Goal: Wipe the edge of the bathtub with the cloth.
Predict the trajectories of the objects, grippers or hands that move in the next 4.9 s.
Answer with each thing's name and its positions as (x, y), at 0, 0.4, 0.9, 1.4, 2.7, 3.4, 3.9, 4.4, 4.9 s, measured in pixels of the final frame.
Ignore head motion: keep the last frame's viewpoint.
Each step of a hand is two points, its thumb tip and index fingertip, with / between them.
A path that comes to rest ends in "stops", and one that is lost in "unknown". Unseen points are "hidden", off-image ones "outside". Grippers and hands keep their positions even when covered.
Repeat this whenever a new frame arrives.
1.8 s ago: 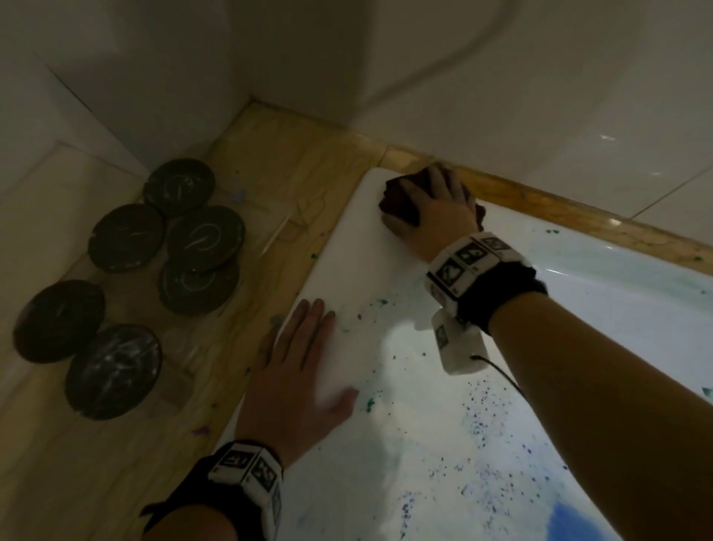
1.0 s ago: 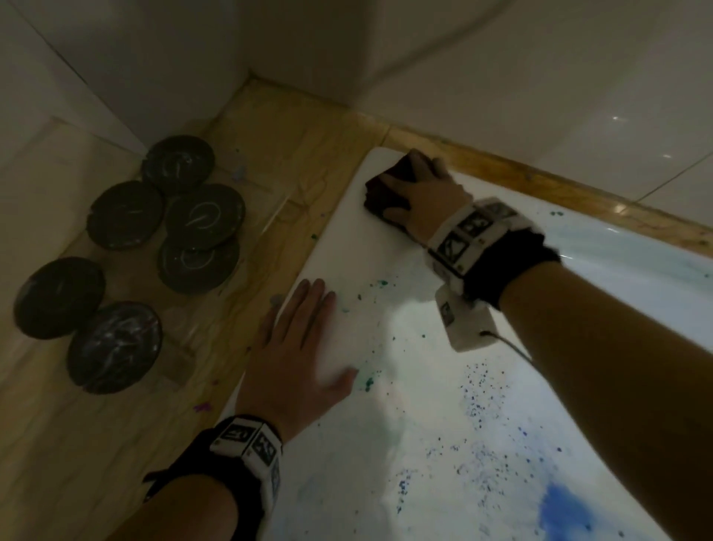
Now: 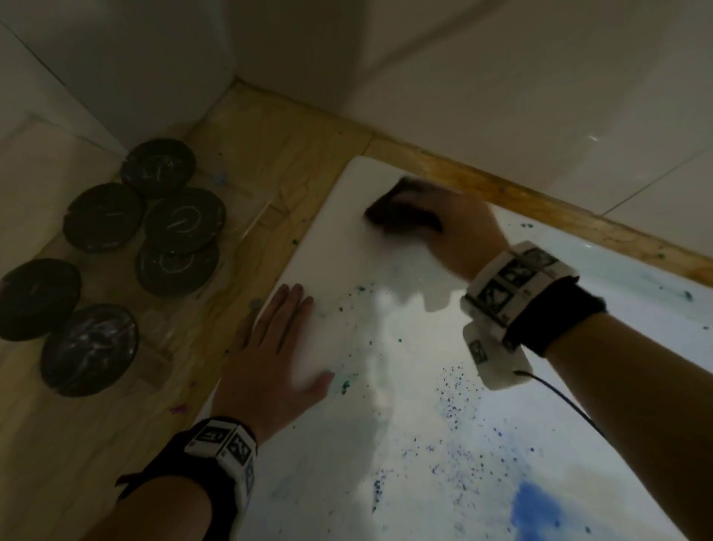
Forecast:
dark brown cloth: (401, 210) (339, 280) (337, 285) (352, 232) (287, 385) (302, 310) (275, 326) (240, 470) (234, 432)
left hand: (330, 371)/(304, 300) (330, 374)/(302, 305) (333, 372)/(309, 306) (261, 437)/(258, 356) (259, 453)/(231, 370) (260, 447)/(232, 365) outside/(186, 478) outside/(204, 490) outside
right hand: (405, 218)/(383, 196) (358, 295)/(332, 271) (346, 308)/(320, 277) (329, 263)/(325, 221) (290, 427)/(259, 412) (274, 343)/(266, 310) (255, 342)/(252, 307) (224, 516)/(210, 481) (187, 478)/(189, 415)

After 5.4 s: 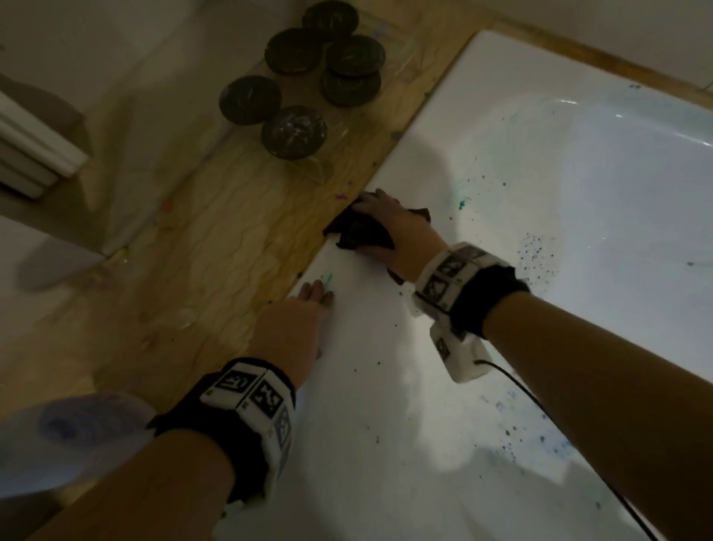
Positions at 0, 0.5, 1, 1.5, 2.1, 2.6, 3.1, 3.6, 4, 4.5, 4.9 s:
dark brown cloth: (368, 228) (358, 268) (331, 263) (321, 267) (319, 314) (319, 393) (343, 361) (358, 305) (386, 410) (449, 451) (443, 460)
left hand: (312, 325)/(333, 278) (314, 333)/(323, 275) (325, 389)/(316, 320) (296, 420)/(300, 379) (295, 415)/(252, 361) (269, 405)/(246, 354) (297, 416)/(249, 358) (296, 417)/(248, 357) (290, 395)/(263, 363) (447, 447)/(422, 419) (420, 456)/(432, 447)
right hand: (355, 243)/(353, 203) (351, 292)/(330, 266) (314, 288)/(305, 252) (321, 282)/(311, 246) (329, 317)/(302, 290) (326, 397)/(297, 376) (351, 380)/(328, 352) (334, 307)/(326, 272) (380, 427)/(382, 349) (455, 433)/(449, 400) (429, 481)/(448, 362)

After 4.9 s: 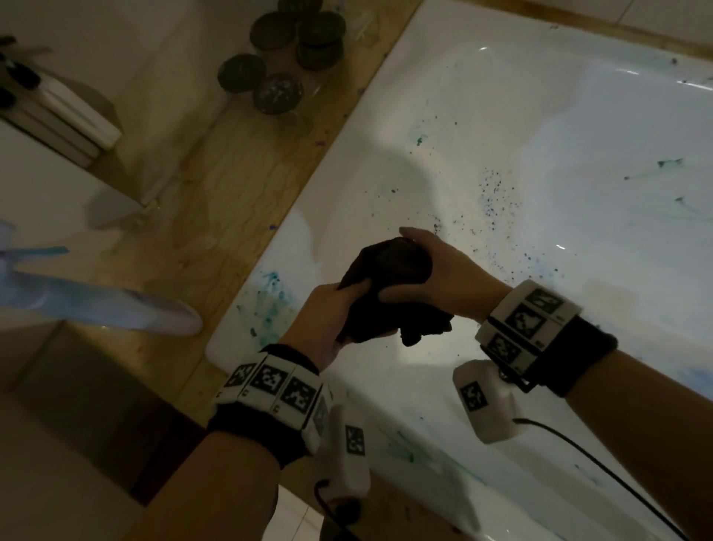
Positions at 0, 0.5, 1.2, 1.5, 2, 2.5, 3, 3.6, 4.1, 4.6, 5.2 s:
dark brown cloth: (390, 288) (404, 300) (352, 314) (294, 293) (263, 274) (226, 237) (285, 337) (253, 351) (244, 287) (329, 353) (330, 393)
left hand: (373, 283)/(386, 287) (376, 308)/(374, 313) (318, 264)/(370, 287) (292, 289)/(279, 277) (281, 294)/(271, 261) (234, 254)/(225, 222) (292, 361)/(304, 319) (281, 366)/(257, 335) (253, 310)/(244, 286) (343, 377)/(343, 338) (368, 406)/(344, 379)
right hand: (376, 288)/(393, 229) (417, 252)/(422, 237) (360, 316)/(361, 294) (377, 312)/(358, 287) (375, 309)/(362, 296) (374, 288)/(367, 272) (344, 422)/(331, 344) (386, 460)/(381, 382) (422, 459)/(413, 413) (432, 463)/(425, 422) (433, 464)/(427, 426)

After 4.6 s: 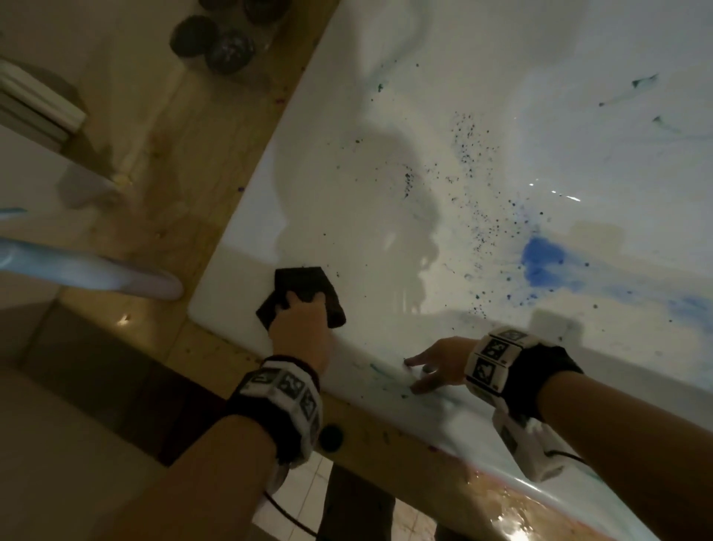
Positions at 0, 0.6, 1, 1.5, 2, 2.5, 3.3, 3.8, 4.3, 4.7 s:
dark brown cloth: (301, 298) (305, 335) (266, 315) (358, 374) (361, 388) (406, 349) (430, 358) (458, 348) (443, 369) (419, 417)
left hand: (316, 318)/(315, 283) (343, 343)/(320, 323) (283, 336)/(273, 322) (385, 377)/(374, 392) (295, 356)/(293, 345) (321, 374)/(291, 333) (309, 369)/(295, 348) (321, 374)/(291, 339) (317, 374)/(288, 334) (328, 382)/(290, 340)
right hand: (407, 390)/(404, 358) (407, 390)/(405, 361) (454, 341)/(462, 334) (464, 353)/(465, 356) (360, 413)/(330, 361) (399, 317)/(394, 302) (417, 346)/(417, 311) (448, 330)/(446, 321) (439, 346)/(435, 353) (413, 423)/(417, 366)

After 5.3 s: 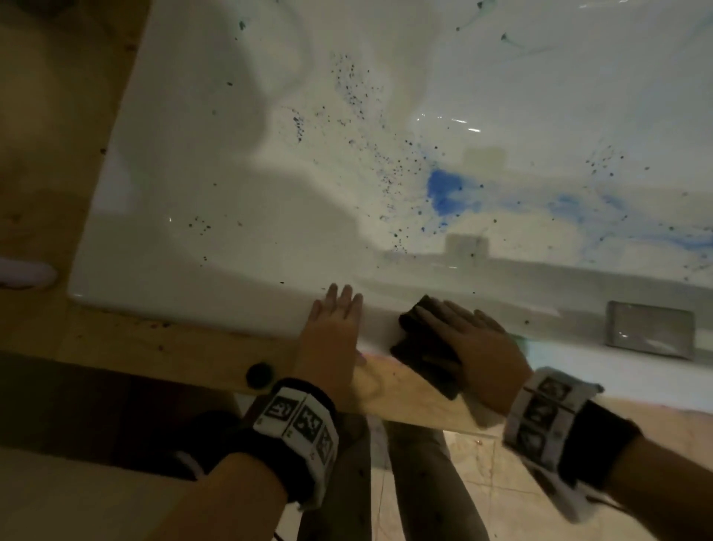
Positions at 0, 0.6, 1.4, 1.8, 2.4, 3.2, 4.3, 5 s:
dark brown cloth: (431, 345) (435, 342) (553, 352) (511, 305) (467, 305) (440, 360) outside (690, 393)
left hand: (364, 346)/(358, 282) (368, 337)/(364, 286) (364, 340)/(360, 280) (369, 342)/(363, 283) (374, 340)/(369, 283) (371, 338)/(366, 278) (553, 362)/(538, 317) (548, 367)/(527, 321)
right hand: (422, 348)/(420, 310) (424, 327)/(419, 303) (565, 354)/(567, 329) (531, 284)/(526, 264) (471, 289)/(469, 264) (432, 355)/(405, 326) outside (687, 401)/(671, 377)

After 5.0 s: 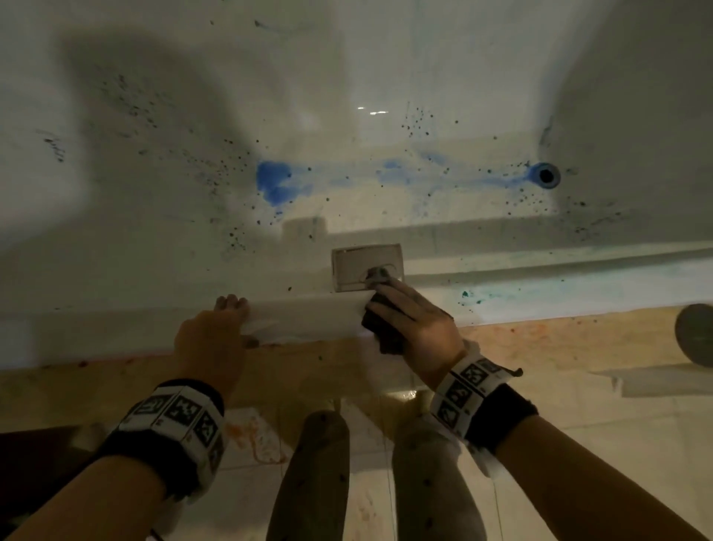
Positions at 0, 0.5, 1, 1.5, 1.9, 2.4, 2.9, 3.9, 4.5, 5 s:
dark brown cloth: (388, 320) (550, 242) (545, 303) outside (564, 281) (597, 273) (565, 253) (456, 299) (636, 221) outside
left hand: (260, 331)/(245, 291) (396, 349)/(390, 290) (425, 312)/(414, 270) (427, 313)/(414, 274) (430, 315)/(414, 276) (432, 314)/(416, 272) (432, 310)/(419, 268) (431, 309)/(418, 270) (610, 280)/(589, 238) outside/(711, 238)
right hand: (381, 329)/(377, 310) (555, 220)/(534, 197) (540, 318)/(516, 290) outside (543, 277)/(538, 245) (594, 276)/(597, 240) (562, 239)/(548, 213) (450, 305)/(429, 278) (648, 215)/(632, 179) outside

